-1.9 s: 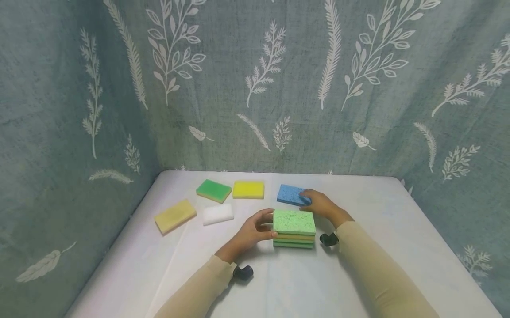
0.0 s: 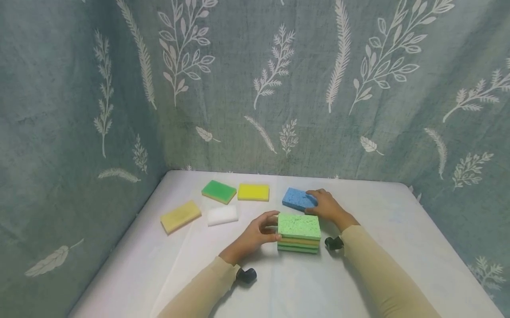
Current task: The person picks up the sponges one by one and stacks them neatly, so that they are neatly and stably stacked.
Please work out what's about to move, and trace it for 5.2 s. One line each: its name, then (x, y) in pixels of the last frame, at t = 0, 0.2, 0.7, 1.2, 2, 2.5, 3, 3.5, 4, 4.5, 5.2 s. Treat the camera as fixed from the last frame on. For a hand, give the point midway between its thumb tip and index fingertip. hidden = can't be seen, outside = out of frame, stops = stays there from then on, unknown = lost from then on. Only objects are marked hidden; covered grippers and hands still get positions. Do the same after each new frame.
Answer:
blue sponge: (300, 200) (300, 200) (300, 199) (300, 196) (306, 209) (304, 214) (302, 219) stops
right hand: (298, 200) (299, 202) (298, 198) (298, 198) (305, 212) (304, 217) (302, 221) stops

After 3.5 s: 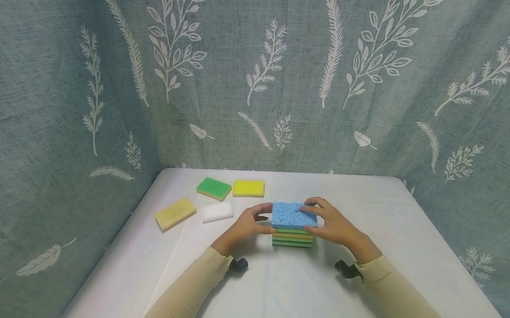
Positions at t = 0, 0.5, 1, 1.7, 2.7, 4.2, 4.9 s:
left hand: (268, 216) (269, 217) (268, 217) (268, 217) (248, 197) (238, 187) (239, 188)

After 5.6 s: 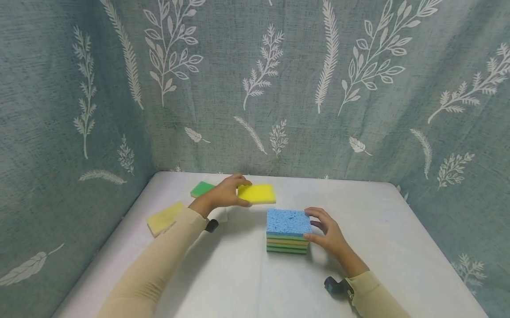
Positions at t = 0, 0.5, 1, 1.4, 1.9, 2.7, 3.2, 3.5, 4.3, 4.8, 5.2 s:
bright yellow sponge: (257, 193) (271, 199) (280, 208) (286, 211) (288, 217) stops
left hand: (246, 195) (259, 199) (269, 207) (274, 211) (277, 216) (278, 218) (278, 219) (278, 218) (272, 217) (245, 210) (224, 205)

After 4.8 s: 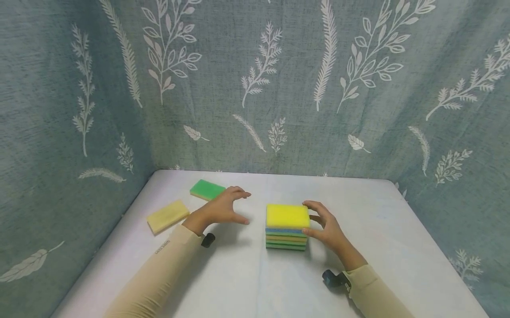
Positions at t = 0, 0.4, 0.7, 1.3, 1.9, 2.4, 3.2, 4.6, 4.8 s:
green-topped yellow sponge: (207, 190) (207, 190) (207, 190) (212, 193) (212, 192) (211, 191) (214, 188) (234, 188) (238, 190)
left hand: (244, 208) (223, 203) (212, 196) (207, 193) (205, 191) (201, 190) (207, 187) (226, 189) (230, 190)

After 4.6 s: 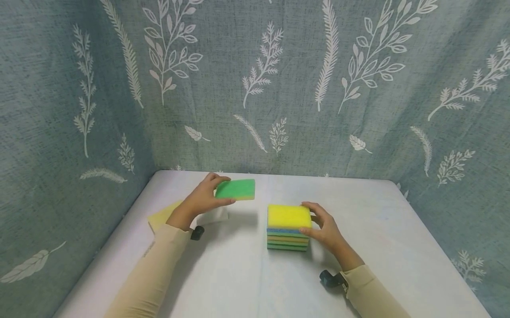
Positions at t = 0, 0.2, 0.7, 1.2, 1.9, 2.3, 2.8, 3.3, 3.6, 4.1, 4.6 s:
green-topped yellow sponge: (236, 189) (240, 191) (251, 194) (259, 197) (274, 201) (279, 204) (283, 206) (287, 209) (290, 210) stops
left hand: (227, 190) (231, 191) (241, 194) (250, 196) (263, 201) (268, 203) (273, 204) (277, 207) (279, 208) (280, 209) (276, 212)

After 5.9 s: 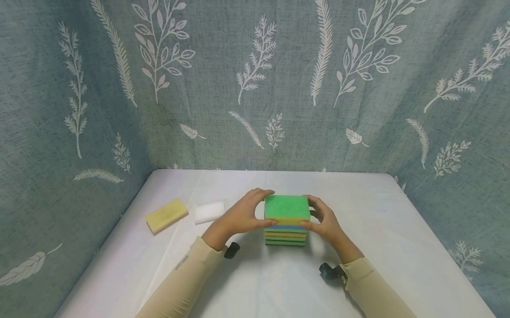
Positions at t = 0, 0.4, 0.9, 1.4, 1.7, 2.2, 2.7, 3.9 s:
left hand: (269, 207) (269, 207) (267, 208) (256, 209) (240, 209) (211, 207) (187, 203) (157, 217)

